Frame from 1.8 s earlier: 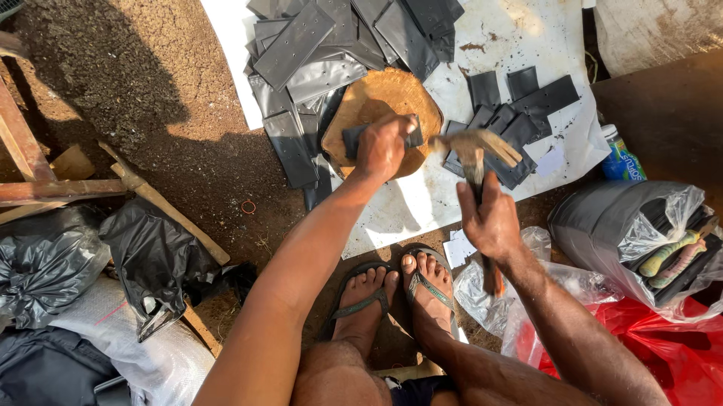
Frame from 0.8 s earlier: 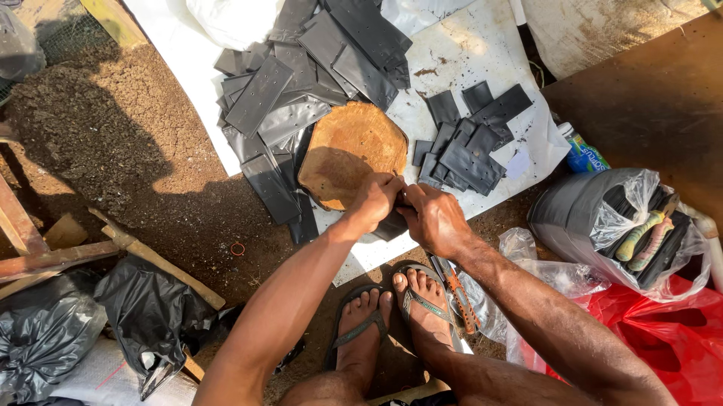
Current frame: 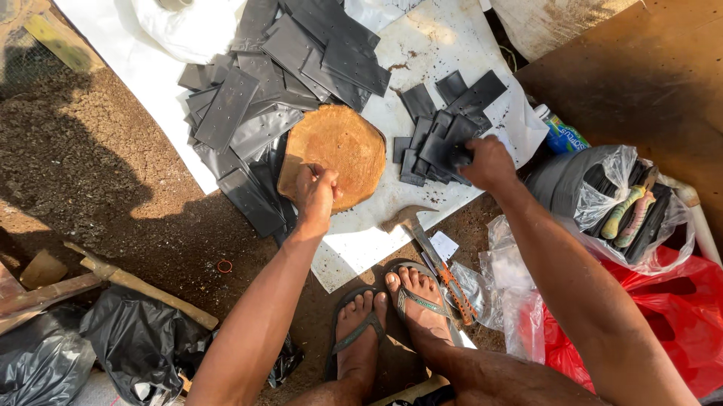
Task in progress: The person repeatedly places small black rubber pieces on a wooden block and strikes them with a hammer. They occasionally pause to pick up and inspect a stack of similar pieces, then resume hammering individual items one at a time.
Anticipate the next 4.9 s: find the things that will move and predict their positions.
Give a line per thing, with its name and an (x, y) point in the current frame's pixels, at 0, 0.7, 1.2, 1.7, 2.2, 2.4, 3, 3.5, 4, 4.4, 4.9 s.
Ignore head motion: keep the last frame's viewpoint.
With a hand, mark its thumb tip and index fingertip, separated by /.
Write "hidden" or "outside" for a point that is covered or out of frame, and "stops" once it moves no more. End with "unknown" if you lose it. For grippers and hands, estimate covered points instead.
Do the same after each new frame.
claw hammer with orange handle: (433, 257) (433, 257) (433, 257) (433, 257) (433, 257) (433, 257) (433, 257) (433, 257) (432, 260) (441, 263) (396, 182)
small metal nail punch: hidden (312, 173) (326, 167) (339, 160) stops
black rubber piece: (454, 147) (402, 179) (326, 175) (327, 168) (324, 172) (325, 173) (323, 172) (322, 172) (317, 177) stops
left hand: (332, 171)/(323, 171) (336, 171)/(329, 161) (305, 181)/(293, 175) (332, 153)/(333, 144) (335, 154)/(336, 146) (336, 155)/(337, 148) (333, 155)/(335, 150) (334, 156)/(335, 151) (339, 161)/(341, 156) stops
right hand: (457, 166)/(467, 143) (426, 186)/(431, 176) (371, 166)/(372, 147) (379, 205)/(358, 173) (376, 210)/(357, 173) (377, 210)/(357, 173) (376, 217)/(359, 176) (373, 220)/(357, 177) (408, 243)/(428, 231) (421, 243)/(427, 234) (386, 172)/(397, 169)

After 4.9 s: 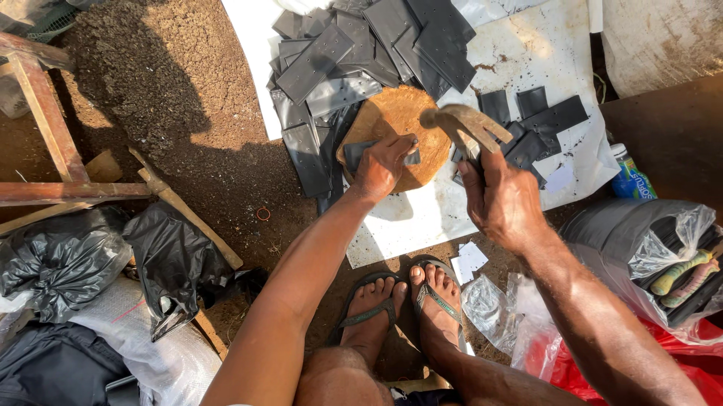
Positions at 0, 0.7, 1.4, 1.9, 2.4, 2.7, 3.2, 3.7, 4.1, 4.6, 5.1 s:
claw hammer with orange handle: (488, 180) (482, 179) (469, 202) (476, 277) (468, 268) stops
small metal nail punch: (412, 143) (414, 142) (413, 145) (389, 122) (385, 130) (382, 135) (380, 138) (391, 151) (394, 147) (398, 141) (402, 135)
black rubber piece: (381, 155) (381, 154) (380, 156) (402, 161) (423, 200) (429, 220) (415, 29) stops
black rubber piece: (520, 163) (520, 163) (520, 163) (520, 163) (520, 163) (520, 163) (520, 159) (520, 156) (480, 141) (385, 152) (388, 149)
left hand: (409, 150)/(414, 140) (405, 153)/(413, 142) (403, 155)/(413, 142) (398, 134)/(406, 136) (438, 162)/(444, 173) (391, 143)/(396, 154) (391, 149)/(394, 146) (404, 157)/(401, 155) (390, 132)/(377, 138) (355, 146)/(335, 145) (408, 141)/(409, 130)
right hand: (467, 169)/(478, 168) (459, 171)/(472, 155) (449, 181)/(459, 175) (451, 242)/(461, 256) (432, 200)/(436, 192) (435, 221)/(443, 214) (523, 114)/(531, 121) (494, 171)/(520, 176) (481, 165)/(485, 161) (435, 157)/(448, 139) (430, 197)/(426, 163)

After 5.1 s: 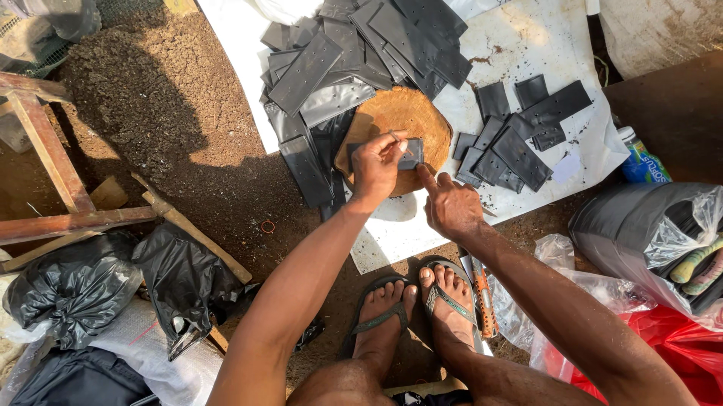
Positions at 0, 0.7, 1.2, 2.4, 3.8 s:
claw hammer with orange handle: (476, 268) (476, 268) (476, 268) (491, 224) (493, 281)
small metal nail punch: (398, 140) (400, 143) (408, 146) (412, 147) (363, 121)
left hand: (404, 145)/(405, 133) (403, 145)/(407, 138) (407, 145)/(411, 140) (409, 153)/(412, 145) (369, 125)/(380, 126)
right hand: (432, 198)/(425, 165) (430, 203)/(424, 165) (428, 205)/(427, 167) (470, 204)/(474, 212) (466, 254)/(474, 267)

